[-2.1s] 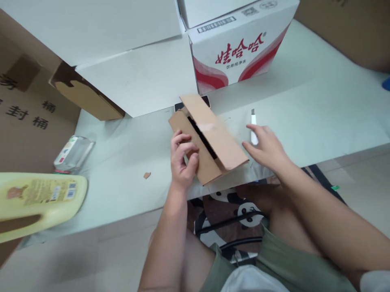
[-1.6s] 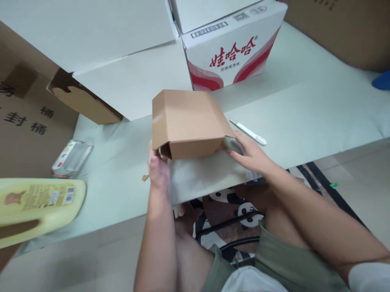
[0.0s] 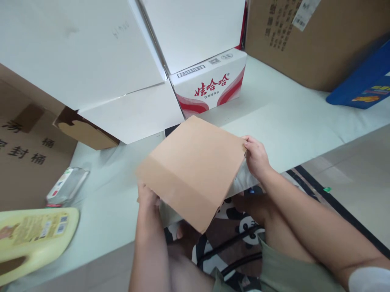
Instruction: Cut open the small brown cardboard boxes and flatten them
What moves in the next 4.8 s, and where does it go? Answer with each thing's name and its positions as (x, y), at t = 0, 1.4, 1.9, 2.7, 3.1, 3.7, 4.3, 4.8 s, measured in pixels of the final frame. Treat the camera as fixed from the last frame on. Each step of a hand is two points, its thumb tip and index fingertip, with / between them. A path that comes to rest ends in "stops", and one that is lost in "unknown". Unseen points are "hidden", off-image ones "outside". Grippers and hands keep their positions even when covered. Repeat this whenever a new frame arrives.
small brown cardboard box: (192, 170) (198, 166) (200, 174) (199, 186) (177, 155) (197, 145) (174, 151) (219, 147)
right hand: (240, 143)/(238, 145) (223, 154)/(216, 137) (228, 153)/(220, 134) (235, 141)/(240, 136) (233, 147)/(232, 135) (221, 154)/(218, 149) (225, 164)/(219, 156) (254, 151)/(251, 153)

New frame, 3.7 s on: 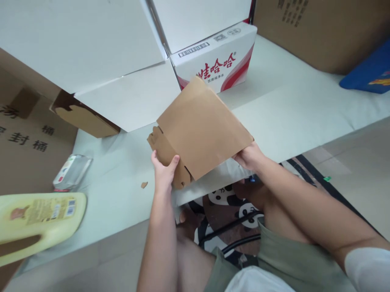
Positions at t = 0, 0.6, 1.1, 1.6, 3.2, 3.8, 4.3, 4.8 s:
small brown cardboard box: (200, 131) (177, 137) (223, 132) hidden hidden (266, 56) stops
small brown cardboard box: (84, 117) (84, 117) (84, 117) (84, 117) (73, 122) (171, 166) (189, 149) (194, 150)
white utility knife: (234, 131) (234, 131) (234, 131) (234, 131) (62, 124) (231, 166) (246, 152) (246, 151)
left hand: (178, 154)/(156, 149) (152, 156)/(146, 157) (154, 156)/(160, 158) (164, 157)/(168, 157) (93, 185)/(108, 180) (108, 178)/(126, 159) (148, 160)/(163, 154) (162, 156)/(154, 148)
right hand: (225, 139)/(221, 135) (229, 150)/(222, 142) (260, 136)/(256, 138) unknown

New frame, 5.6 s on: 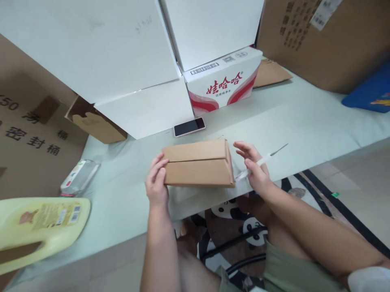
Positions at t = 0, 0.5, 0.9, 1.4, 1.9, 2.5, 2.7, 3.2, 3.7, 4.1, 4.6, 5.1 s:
small brown cardboard box: (198, 163) (198, 143) (219, 147) (189, 171) (187, 182) (196, 179) (199, 182) (203, 181) (205, 178) (205, 176) (198, 159) (201, 160)
white utility knife: (259, 163) (241, 177) (263, 178) (251, 184) (249, 158) (243, 154) (274, 130) (233, 164) (229, 162) (274, 141) (242, 147) (242, 147)
left hand: (164, 168)/(168, 162) (171, 162)/(179, 157) (192, 164)/(202, 165) (175, 170)/(171, 157) (181, 171)/(178, 159) (187, 168)/(184, 157) (190, 169)/(187, 157) (200, 168)/(196, 156) (202, 168)/(199, 155) (194, 167)/(192, 154) (161, 163)/(171, 155) (174, 167)/(177, 158)
right hand: (242, 160)/(233, 147) (227, 176)/(213, 153) (244, 178)/(226, 160) (234, 191)/(213, 188) (243, 141)/(239, 149) (245, 148)/(244, 142) (258, 143)/(252, 135) (213, 156)/(208, 151) (211, 159)/(205, 155) (257, 142)/(255, 126) (240, 170)/(233, 159) (228, 175)/(228, 157)

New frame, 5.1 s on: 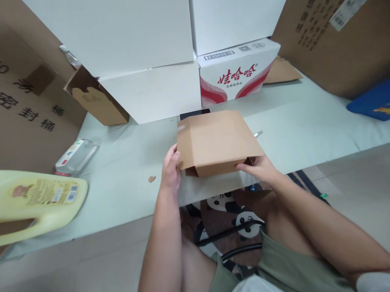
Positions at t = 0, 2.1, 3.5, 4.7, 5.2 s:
small brown cardboard box: (216, 143) hidden (364, 79) (278, 66) (278, 66)
small brown cardboard box: (96, 98) (96, 98) (96, 98) (96, 98) (82, 122)
white utility knife: (257, 135) (257, 135) (257, 135) (134, 137) (56, 134)
right hand: (235, 164)/(234, 148) (253, 135)/(244, 134) (352, 104)/(351, 109) (166, 142)/(165, 133) (78, 134)/(89, 134)

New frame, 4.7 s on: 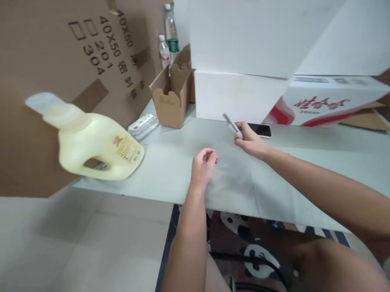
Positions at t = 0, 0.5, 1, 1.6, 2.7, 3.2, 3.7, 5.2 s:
small brown cardboard box: (172, 96) (172, 97) (252, 158) (259, 161) (259, 169) (257, 167) (234, 145) (272, 159)
white utility knife: (234, 127) (165, 102) (347, 175) outside (380, 189) (388, 194) (326, 187) outside
left hand: (215, 153)/(216, 154) (199, 151)/(200, 154) (198, 149)/(198, 141) (251, 151)/(245, 149) (252, 153)/(253, 147) (248, 153)/(254, 148) unknown
right hand: (234, 141)/(235, 131) (165, 107)/(170, 110) (305, 154)/(296, 165) (333, 180)/(313, 166) (316, 185)/(313, 176) (325, 184)/(312, 171) (294, 177)/(278, 162) (329, 188)/(322, 169)

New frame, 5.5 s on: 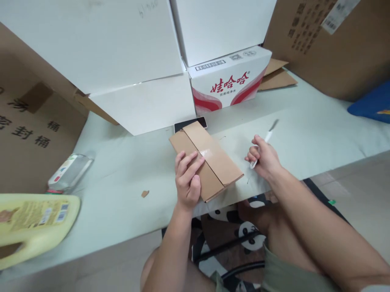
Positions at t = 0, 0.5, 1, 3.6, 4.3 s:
small brown cardboard box: (206, 161) (209, 159) (204, 157) (198, 152) (194, 149)
white utility knife: (263, 144) (285, 135) (240, 176) (241, 142) (241, 142)
left hand: (195, 175)/(205, 159) (201, 171)/(209, 159) (206, 172)/(206, 163) (169, 168)/(165, 162) (164, 164)/(161, 161)
right hand: (250, 136)/(251, 144) (256, 144)/(260, 133) (225, 171)/(218, 166) (254, 190)/(208, 212) (222, 171)/(219, 151)

